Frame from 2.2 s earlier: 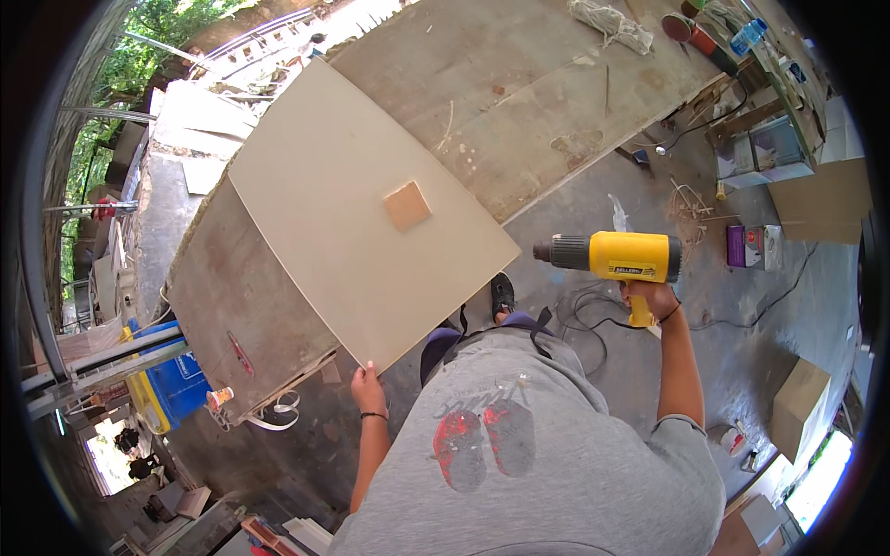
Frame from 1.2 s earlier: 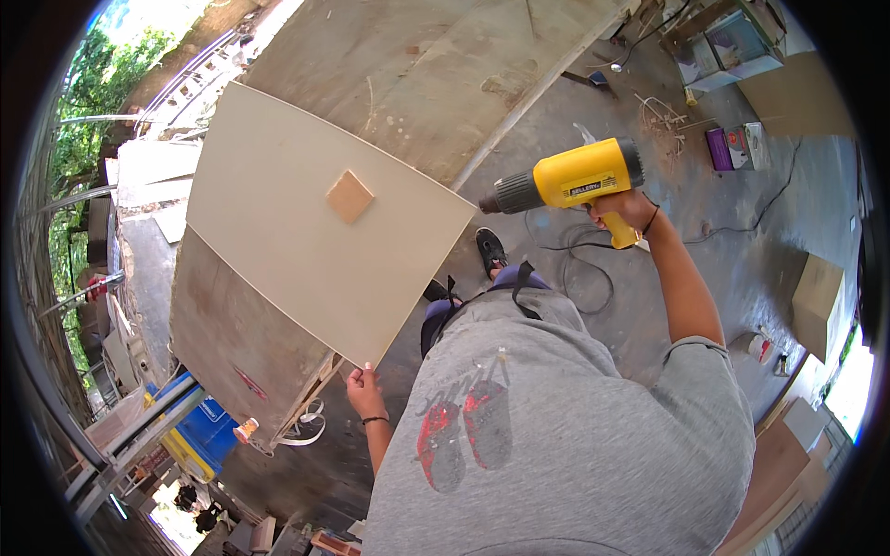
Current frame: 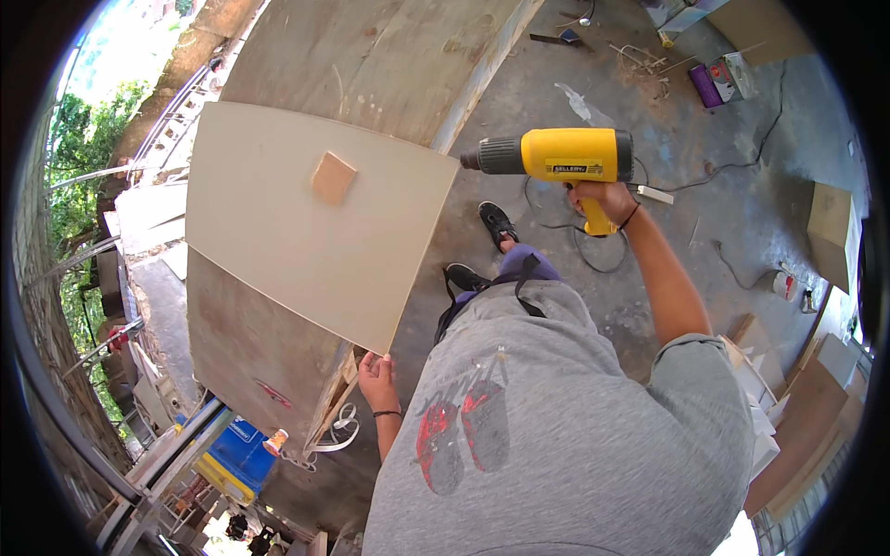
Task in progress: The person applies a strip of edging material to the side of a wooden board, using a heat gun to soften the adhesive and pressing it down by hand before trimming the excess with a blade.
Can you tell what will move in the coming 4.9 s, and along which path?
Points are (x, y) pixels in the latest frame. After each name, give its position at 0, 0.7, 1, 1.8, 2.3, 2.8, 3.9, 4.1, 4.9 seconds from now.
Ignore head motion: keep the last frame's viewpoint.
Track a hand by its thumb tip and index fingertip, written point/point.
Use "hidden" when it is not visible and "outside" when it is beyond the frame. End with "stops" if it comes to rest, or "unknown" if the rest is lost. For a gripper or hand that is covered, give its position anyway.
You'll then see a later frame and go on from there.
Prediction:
yellow heat gun: (567, 156) (547, 249) (522, 287) (495, 320) (484, 331) (496, 319) (576, 198) (579, 187) (576, 170)
left hand: (386, 356)/(373, 351) (389, 354)/(384, 342) (389, 353)/(381, 341) (376, 360)/(361, 346) (377, 359)/(361, 339) (398, 348)/(366, 326) (403, 312)/(367, 291) (405, 308)/(368, 288) (408, 303)/(379, 281)
right hand: (574, 199)/(570, 189) (545, 284)/(539, 274) (523, 320)/(519, 311) (498, 348)/(489, 317) (494, 356)/(483, 327) (502, 343)/(497, 299) (569, 232)/(566, 228) (574, 221)/(570, 217) (576, 205)/(568, 194)

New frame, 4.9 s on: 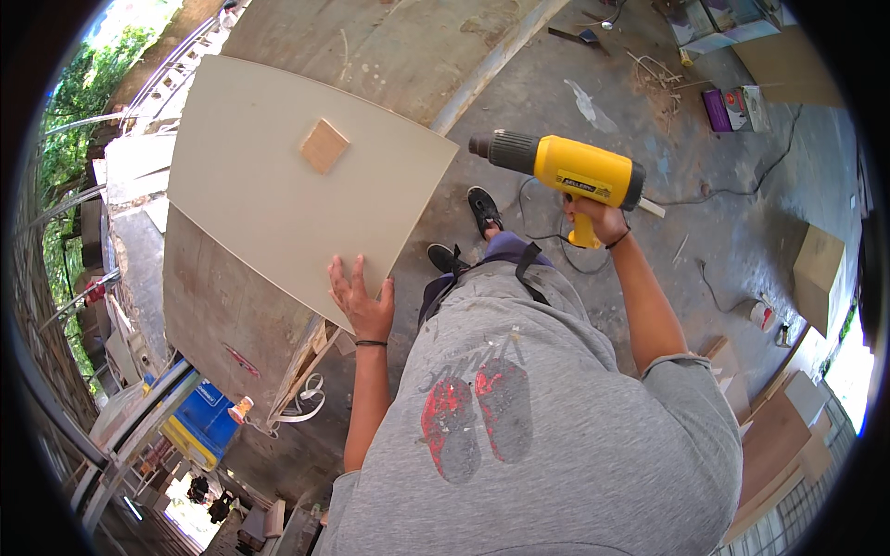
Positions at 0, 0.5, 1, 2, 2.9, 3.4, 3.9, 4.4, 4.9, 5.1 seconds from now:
yellow heat gun: (578, 171) (576, 167) (576, 173) (517, 271) (485, 299) (563, 223) (590, 181) (593, 161) (592, 154) (591, 140)
left hand: (388, 282)/(361, 256) (389, 281)/(361, 255) (389, 284)/(361, 255) (379, 312)/(351, 286) (370, 322)/(332, 302) (386, 306)/(326, 290) (393, 292)/(341, 271) unknown
right hand: (572, 207)/(566, 194) (572, 202)/(566, 192) (569, 208)/(564, 200) (512, 304)/(509, 293) (488, 325)/(482, 297) (550, 258)/(548, 243) (580, 216)/(574, 202) (587, 198)/(580, 185) (587, 189)/(581, 177) (587, 177)/(580, 167)

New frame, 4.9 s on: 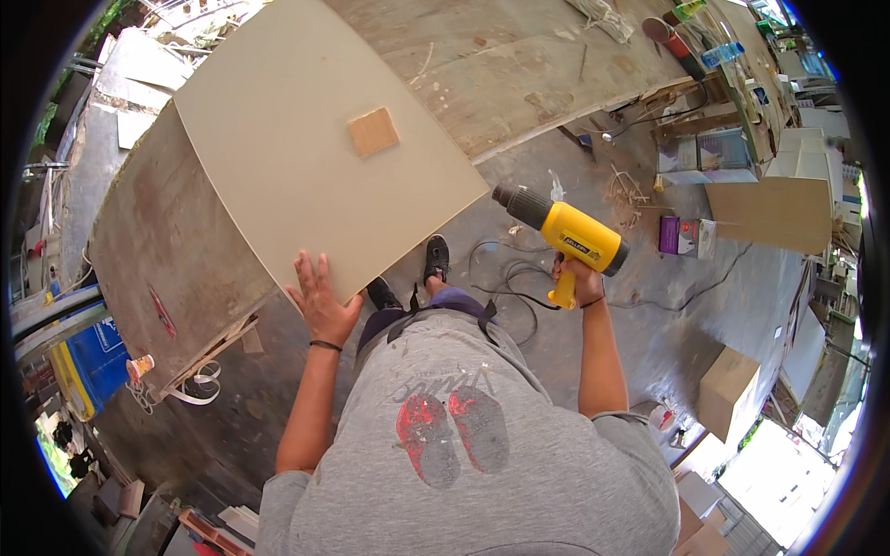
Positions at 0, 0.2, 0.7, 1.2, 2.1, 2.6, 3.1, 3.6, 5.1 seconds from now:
yellow heat gun: (576, 236) (578, 225) (579, 238) (569, 259) (417, 349) (512, 304) (574, 247) (562, 209) (493, 60)
small square wooden block: (373, 132) (373, 132) (373, 132) (373, 132) (373, 132) (373, 132) (373, 132) (373, 132) (366, 159)
left hand: (357, 292)/(322, 253) (359, 291)/(322, 253) (357, 294)/(325, 252) (342, 305)/(328, 266) (327, 332)/(292, 290) (344, 307)/(313, 268) (358, 272)/(327, 236) (349, 257)/(315, 225) (335, 158)/(361, 158)
right hand: (563, 263)/(559, 253) (565, 254)/(560, 244) (565, 265)/(561, 253) (548, 284)/(546, 273) (421, 368)/(417, 333) (496, 329)/(500, 307) (557, 274)/(555, 261) (554, 242)/(552, 234) (500, 88)/(510, 70)

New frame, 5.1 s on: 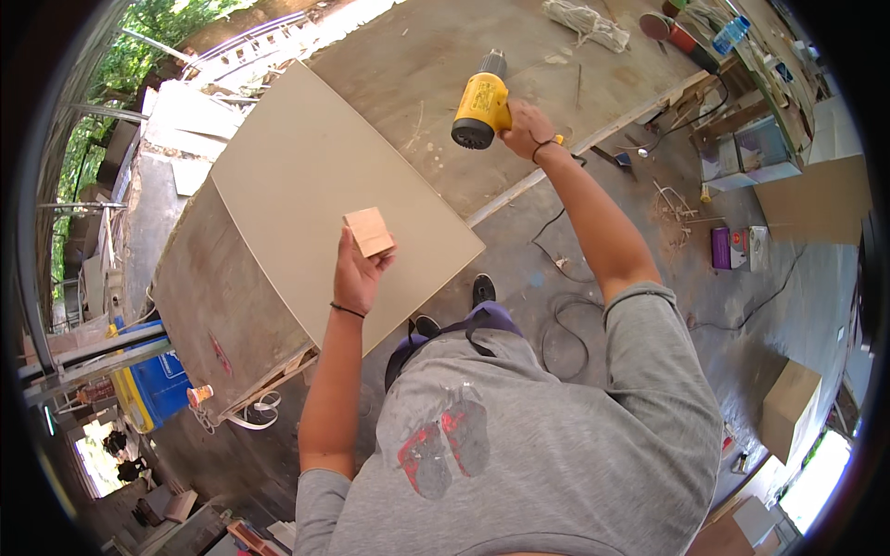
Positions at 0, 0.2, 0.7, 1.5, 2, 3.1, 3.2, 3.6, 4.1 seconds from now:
yellow heat gun: (484, 106) (467, 111) (470, 131) (470, 131) (470, 131) hidden hidden hidden hidden
small square wooden block: (369, 231) (402, 239) (537, 217) (483, 280) (494, 239) (485, 272) (484, 275) (407, 331) (477, 274)
left hand: (342, 232)/(369, 226) (370, 231)/(405, 225) (438, 223)/(423, 201) unknown
right hand: (498, 133)/(505, 111) (486, 132)/(494, 101) (518, 228)/(534, 199) (500, 267)/(495, 251) (494, 231)/(493, 243) (505, 252)/(495, 259) (497, 258)/(491, 265) (402, 333)/(419, 327) (493, 253)/(487, 265)

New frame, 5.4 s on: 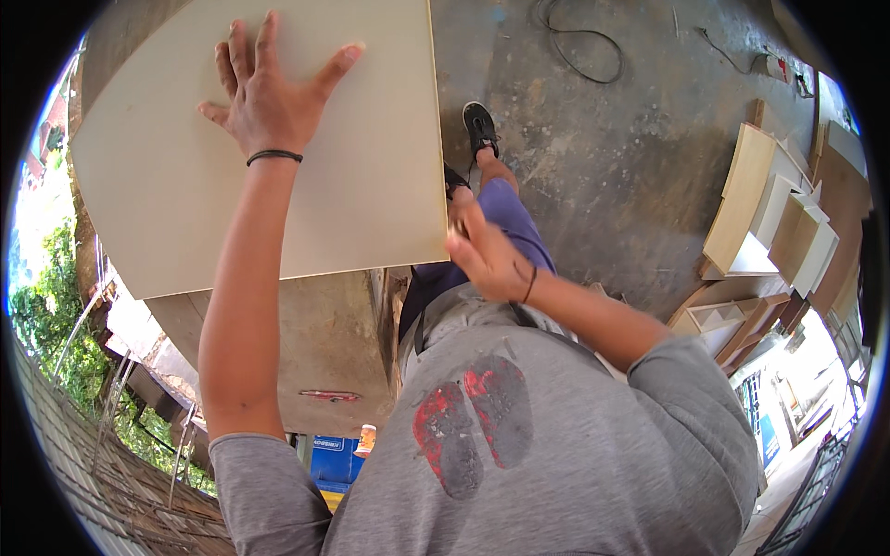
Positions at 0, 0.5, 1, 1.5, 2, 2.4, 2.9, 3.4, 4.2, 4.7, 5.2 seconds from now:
small square wooden block: (456, 227) (469, 240) outside (454, 96) (455, 255) (466, 178) (475, 240) (490, 209) (320, 357) (318, 363) (317, 368)
large beige laminated board: (285, 146) (285, 146) (285, 146) (285, 146) (285, 146) (285, 146) (285, 146) (285, 146) (243, 88) (249, 106) (258, 108)
left hand: (357, 57)/(272, 13) (344, 57)/(264, 18) (356, 66)/(282, 19) (364, 50)/(274, 13) (344, 26)/(269, 15) (397, 261)/(410, 186) (424, 237)/(432, 171) (417, 248)/(389, 202) (296, 334)/(300, 341) (195, 246)/(211, 220) (186, 249)/(208, 223)
right hand: (447, 237)/(457, 222) (460, 256)/(467, 236) outside (447, 54)/(450, 70) (445, 269)/(450, 259) (470, 138)/(461, 151) (487, 206)/(470, 208) (470, 200)/(492, 185) (433, 18)/(461, 9) (398, 42)/(414, 47) (428, 52)/(459, 64)

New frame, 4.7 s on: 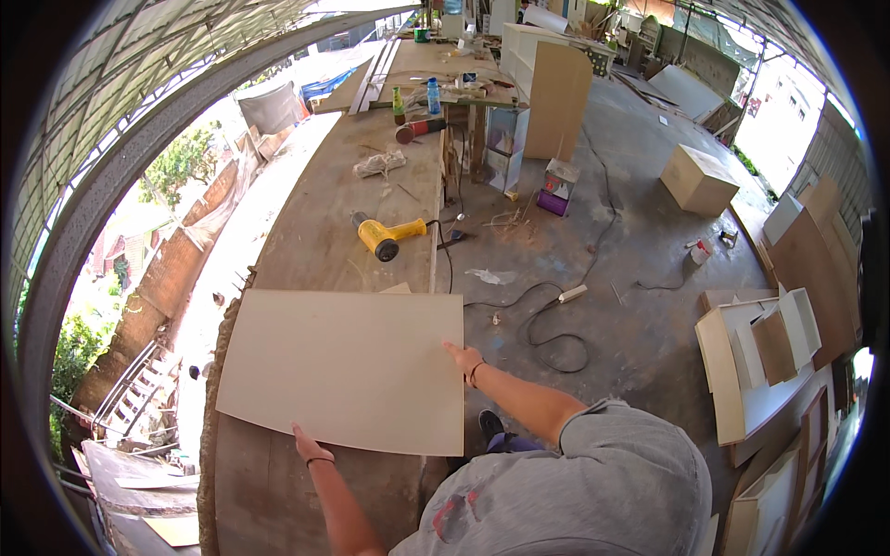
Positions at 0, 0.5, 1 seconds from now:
left hand: (289, 422)/(302, 420) (282, 418)/(300, 419) (333, 482)/(335, 455)
right hand: (443, 342)/(449, 351) (457, 347)/(473, 359) (535, 304)/(525, 306)

